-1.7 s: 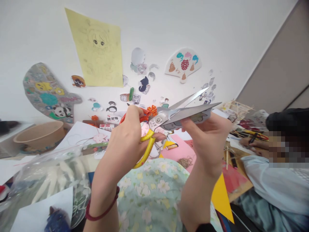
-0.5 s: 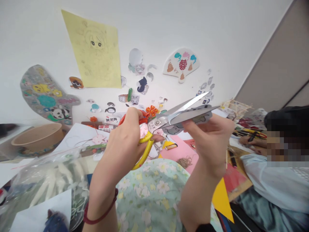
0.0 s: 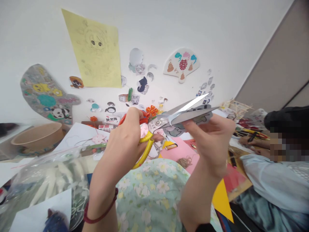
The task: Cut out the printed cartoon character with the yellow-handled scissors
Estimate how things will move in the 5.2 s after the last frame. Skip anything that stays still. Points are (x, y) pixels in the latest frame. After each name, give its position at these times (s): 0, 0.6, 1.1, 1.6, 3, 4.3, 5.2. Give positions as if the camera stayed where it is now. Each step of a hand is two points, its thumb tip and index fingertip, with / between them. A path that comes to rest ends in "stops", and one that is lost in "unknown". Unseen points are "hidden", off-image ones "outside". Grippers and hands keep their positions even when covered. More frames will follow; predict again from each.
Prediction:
yellow and red handled scissors: (158, 122) (158, 124) (159, 124) (160, 125) (159, 128) (154, 121) (147, 120)
printed cartoon character paper: (187, 122) (189, 125) (190, 125) (189, 127) (187, 131) (180, 122) (162, 111)
left hand: (158, 130)/(142, 121) (158, 130)/(143, 124) (161, 132)/(143, 125) (159, 133)/(143, 126) (160, 135)/(143, 127) (156, 129)/(139, 124) (151, 132)/(131, 119)
right hand: (183, 118)/(183, 122) (186, 119)/(188, 124) (185, 121)/(184, 124) (185, 121)/(184, 125) (186, 125)/(187, 128) (183, 116)/(184, 113) (167, 120)/(167, 115)

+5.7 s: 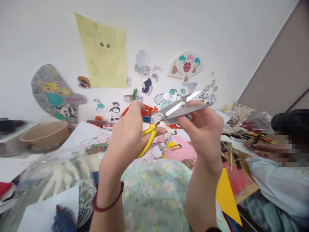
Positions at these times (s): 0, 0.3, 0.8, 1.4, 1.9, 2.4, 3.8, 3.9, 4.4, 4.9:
yellow and red handled scissors: (160, 115) (159, 111) (156, 110) (156, 113) (158, 114) (158, 115) (155, 113) stops
printed cartoon character paper: (174, 103) (175, 98) (166, 94) (170, 100) (167, 106) (167, 108) (162, 103) stops
left hand: (165, 127)/(146, 115) (163, 120)/(146, 109) (159, 119)/(142, 112) (161, 121)/(142, 112) (163, 122)/(144, 112) (163, 124)/(145, 114) (160, 124)/(140, 110) (159, 124)/(140, 111) (156, 125)/(140, 112) (156, 123)/(139, 113)
right hand: (177, 116)/(179, 109) (171, 109)/(176, 101) (174, 103)/(174, 102) (180, 108)/(179, 107) (179, 114)/(178, 116) (177, 113)/(177, 119) (173, 113)/(175, 112) stops

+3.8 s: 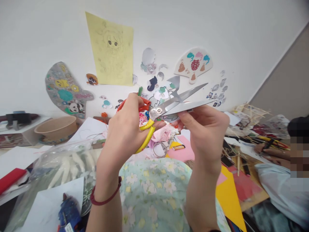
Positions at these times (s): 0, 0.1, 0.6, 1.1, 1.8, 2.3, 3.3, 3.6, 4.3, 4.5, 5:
printed cartoon character paper: (167, 100) (167, 99) (166, 99) (167, 98) (167, 99) (168, 99) (178, 110) (177, 113) (177, 111) (175, 108) (164, 109)
left hand: (164, 122)/(144, 107) (163, 121)/(144, 108) (159, 123)/(144, 109) (160, 121)/(143, 110) (155, 121)/(143, 110) (156, 123)/(143, 111) (152, 123)/(144, 113) (150, 123)/(143, 114) (155, 122)/(143, 117) (158, 123)/(144, 119) (157, 119)/(145, 118)
right hand: (177, 110)/(180, 110) (177, 110)/(180, 110) (178, 110)/(179, 110) (177, 110)/(179, 108) (179, 110)/(180, 110) (180, 110)/(180, 109) (187, 107)/(187, 107) (185, 105)/(186, 103) (182, 105)/(184, 107) (181, 103)/(183, 109) (169, 104)/(170, 107)

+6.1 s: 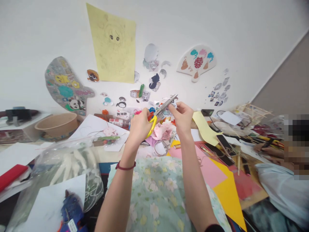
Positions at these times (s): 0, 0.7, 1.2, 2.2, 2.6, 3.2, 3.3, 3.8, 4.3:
yellow and red handled scissors: (157, 112) (156, 112) (163, 109) (171, 109) stops
printed cartoon character paper: (165, 110) (173, 107) (188, 109) (195, 100) (203, 98) (208, 99) (208, 99) (206, 100) (205, 100)
left hand: (160, 117)/(150, 119) (159, 117)/(148, 117) (164, 120)/(153, 111) (177, 118)/(161, 115) (176, 118)/(162, 110) (183, 119)/(163, 110) (183, 120)/(163, 109) (181, 120)/(162, 111) (178, 120)/(162, 112)
right hand: (169, 104)/(171, 109) (179, 100)/(177, 101) (191, 100)/(191, 102) (187, 100)/(186, 100) (194, 97)/(194, 111) (196, 100)/(197, 110) stops

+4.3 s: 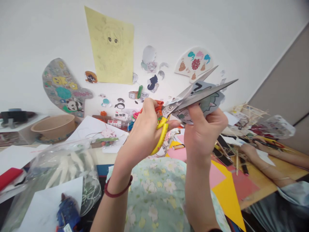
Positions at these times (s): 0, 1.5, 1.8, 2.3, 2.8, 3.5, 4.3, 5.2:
yellow and red handled scissors: (168, 110) (171, 116) (171, 117) (170, 116) (169, 112) stops
printed cartoon character paper: (201, 101) (210, 106) (210, 106) (209, 106) (198, 108) (192, 109) (193, 109) (193, 111)
left hand: (175, 121)/(159, 113) (181, 127)/(162, 118) (180, 127)/(162, 118) (177, 127)/(161, 121) (172, 124)/(158, 119) (163, 125)/(156, 119) (171, 124)/(155, 119) (171, 125)/(156, 118)
right hand: (190, 101)/(192, 111) (197, 108)/(206, 122) (196, 108)/(208, 123) (197, 108)/(210, 126) (190, 107)/(197, 118) (190, 106)/(190, 117) (190, 106)/(191, 117) (192, 106)/(193, 118)

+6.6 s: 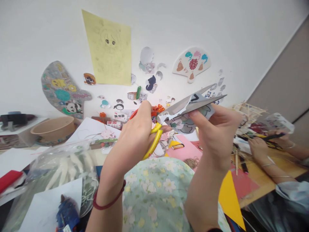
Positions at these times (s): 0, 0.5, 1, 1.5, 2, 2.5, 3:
yellow and red handled scissors: (163, 116) (164, 115) (163, 113) (162, 111) (159, 107) (157, 108) (146, 108)
printed cartoon character paper: (189, 114) (189, 114) (187, 113) (183, 111) (181, 109) (172, 111) (169, 107)
left hand: (162, 125)/(152, 121) (171, 127)/(151, 119) (171, 124)/(151, 116) (170, 121)/(151, 113) (164, 119)/(148, 111) (161, 120)/(145, 111) (152, 122)/(134, 107)
right hand: (188, 110)/(191, 117) (189, 109)/(189, 112) (186, 110)/(185, 111) (189, 105)/(186, 121) (184, 105)/(183, 105) (179, 104)/(181, 117) (182, 102)/(180, 104)

